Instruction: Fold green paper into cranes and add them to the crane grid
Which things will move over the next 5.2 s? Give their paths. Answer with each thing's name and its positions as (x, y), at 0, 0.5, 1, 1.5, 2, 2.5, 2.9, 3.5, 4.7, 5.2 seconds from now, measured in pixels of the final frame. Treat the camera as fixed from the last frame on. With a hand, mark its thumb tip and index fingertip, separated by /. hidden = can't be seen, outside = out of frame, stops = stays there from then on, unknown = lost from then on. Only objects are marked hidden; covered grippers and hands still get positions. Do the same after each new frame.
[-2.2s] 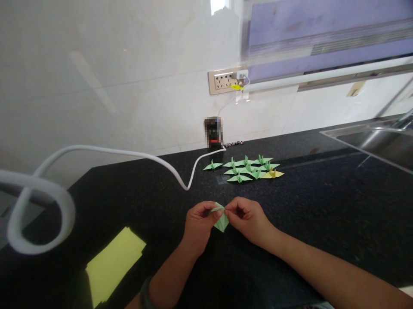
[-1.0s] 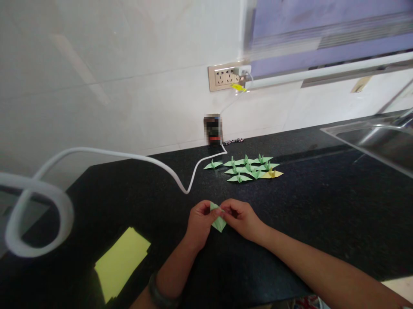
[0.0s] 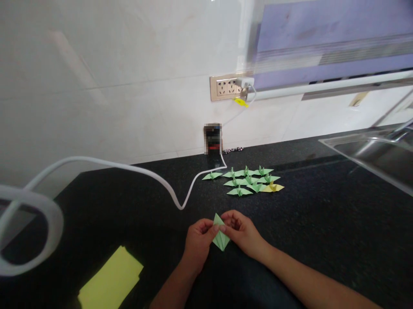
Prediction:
partly folded green paper: (221, 233) (221, 232) (218, 235) (220, 228) (218, 222) (220, 222) (220, 223) (222, 223) (220, 224) (220, 225)
left hand: (219, 226)/(219, 228) (219, 226)/(220, 233) (218, 229)/(223, 232) (227, 236)/(227, 226) (225, 231)/(224, 222) (224, 231)/(225, 224) (226, 232)/(226, 227) (222, 228)/(226, 229) (212, 220)/(223, 224) (211, 218)/(223, 226)
right hand: (223, 227)/(224, 225) (223, 225)/(225, 230) (232, 234)/(222, 229) (228, 223)/(229, 220) (230, 227)/(224, 217) (230, 226)/(225, 214) (226, 232)/(224, 228) (228, 233)/(219, 228) (226, 234)/(217, 227) (225, 238)/(217, 230)

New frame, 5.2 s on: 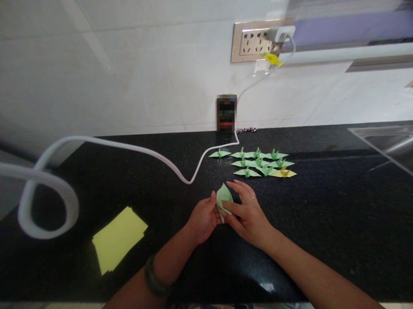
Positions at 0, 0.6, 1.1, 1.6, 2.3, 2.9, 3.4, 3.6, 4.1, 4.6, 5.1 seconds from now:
partly folded green paper: (224, 201) (223, 199) (223, 202) (230, 213) (232, 214) (228, 210) (225, 208) (223, 206) (223, 211) (226, 213) (227, 215)
left hand: (216, 193)/(227, 202) (217, 192)/(227, 200) (221, 196)/(229, 201) (228, 204)/(233, 209) (232, 207)/(237, 214) (227, 205)/(231, 205) (225, 201)/(229, 202) (223, 200)/(229, 202) (227, 203)/(231, 204) (229, 206)/(235, 207) (231, 205)/(237, 210)
right hand: (228, 213)/(221, 205) (228, 214)/(221, 209) (236, 196)/(233, 198) (233, 200)/(229, 192) (236, 196)/(231, 195) (231, 203)/(237, 213) (230, 203)/(230, 211) (229, 203)/(228, 200) (227, 208)/(222, 200) (232, 202)/(223, 203) (232, 201)/(224, 204)

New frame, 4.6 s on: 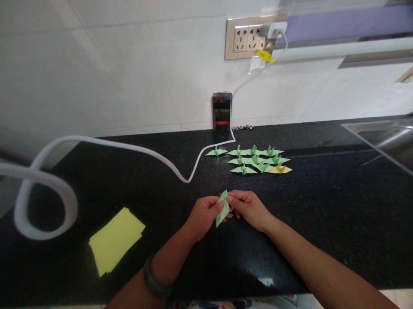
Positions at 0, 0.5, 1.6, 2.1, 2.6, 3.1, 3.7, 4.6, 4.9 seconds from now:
partly folded green paper: (223, 209) (224, 212) (220, 212) (222, 213) (229, 219) (218, 201) (224, 203) (223, 210) (225, 212)
left hand: (225, 203)/(231, 204) (227, 202)/(233, 206) (225, 205)/(230, 201) (225, 206)/(229, 207) (232, 212)/(231, 212) (218, 197)/(215, 192) (224, 201)/(220, 191) (224, 199)/(224, 206) (225, 201)/(226, 208)
right hand: (229, 198)/(220, 200) (229, 198)/(221, 201) (232, 201)/(228, 202) (231, 201)/(229, 204) (227, 200)/(227, 203) (226, 207)/(225, 201) (230, 198)/(230, 202) (228, 200)/(228, 202) (231, 195)/(232, 206)

